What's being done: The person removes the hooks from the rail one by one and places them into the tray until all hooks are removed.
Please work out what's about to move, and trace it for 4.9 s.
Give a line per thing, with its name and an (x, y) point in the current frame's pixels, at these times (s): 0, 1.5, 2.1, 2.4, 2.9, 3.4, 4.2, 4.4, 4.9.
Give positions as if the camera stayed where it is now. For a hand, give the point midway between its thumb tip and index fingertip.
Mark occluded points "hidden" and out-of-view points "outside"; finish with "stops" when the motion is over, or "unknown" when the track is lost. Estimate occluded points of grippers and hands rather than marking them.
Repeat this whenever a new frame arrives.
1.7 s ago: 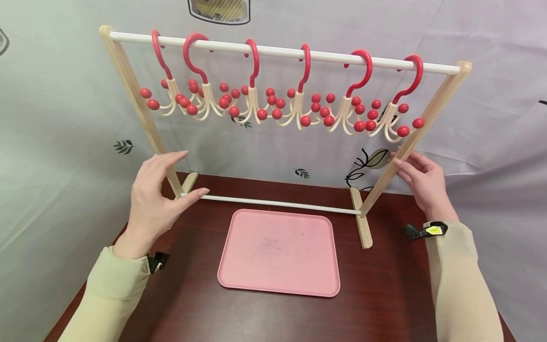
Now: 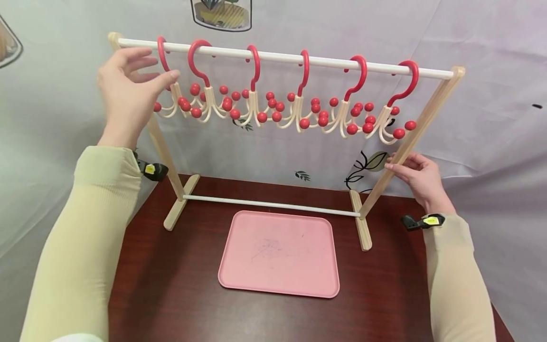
red and cream multi-prong hook: (175, 90) (133, 65) (159, 123) (171, 154) (209, 207) (236, 221) (266, 224) (273, 224) (290, 226)
left hand: (155, 57) (78, 17) (114, 92) (135, 132) (189, 191) (223, 204) (255, 207) (262, 207) (283, 210)

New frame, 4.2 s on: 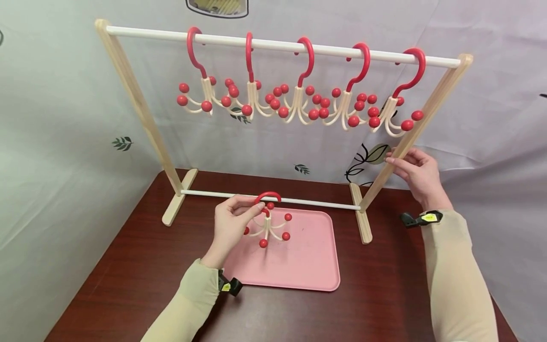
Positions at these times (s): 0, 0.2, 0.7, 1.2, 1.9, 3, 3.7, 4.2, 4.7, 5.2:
red and cream multi-prong hook: (268, 220) (275, 221) (292, 222) (310, 221) stops
left hand: (256, 204) (263, 204) (284, 206) (302, 207) (307, 206) (271, 179) (209, 131) (193, 76) (195, 51) (190, 45)

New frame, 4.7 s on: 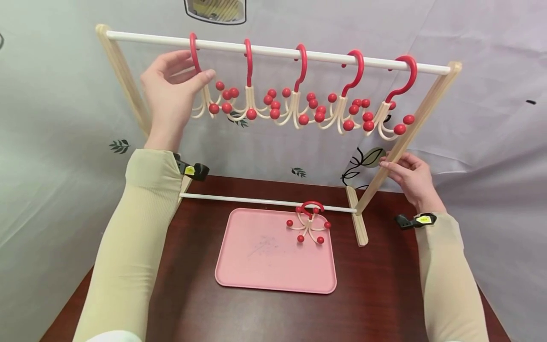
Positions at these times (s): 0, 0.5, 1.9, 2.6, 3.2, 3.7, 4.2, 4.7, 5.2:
red and cream multi-prong hook: (204, 87) (204, 88) (173, 118) (197, 178) (233, 207) (255, 222) (271, 224) (277, 222) (277, 224)
left hand: (194, 57) (189, 51) (147, 89) (181, 160) (221, 195) (246, 210) (264, 214) (270, 211) (270, 208)

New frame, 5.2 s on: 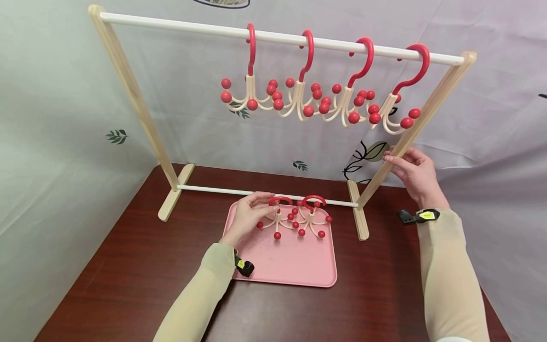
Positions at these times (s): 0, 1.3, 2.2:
left hand: (271, 201) (230, 86) (254, 51)

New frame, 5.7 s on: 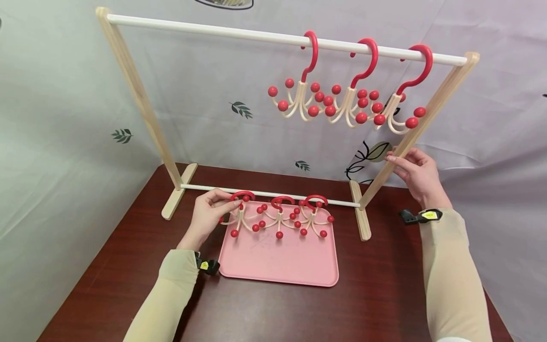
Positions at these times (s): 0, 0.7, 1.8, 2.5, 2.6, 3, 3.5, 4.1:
left hand: (230, 202) (239, 202) (223, 173) (237, 121) (244, 115) (277, 87) (306, 66) (314, 63)

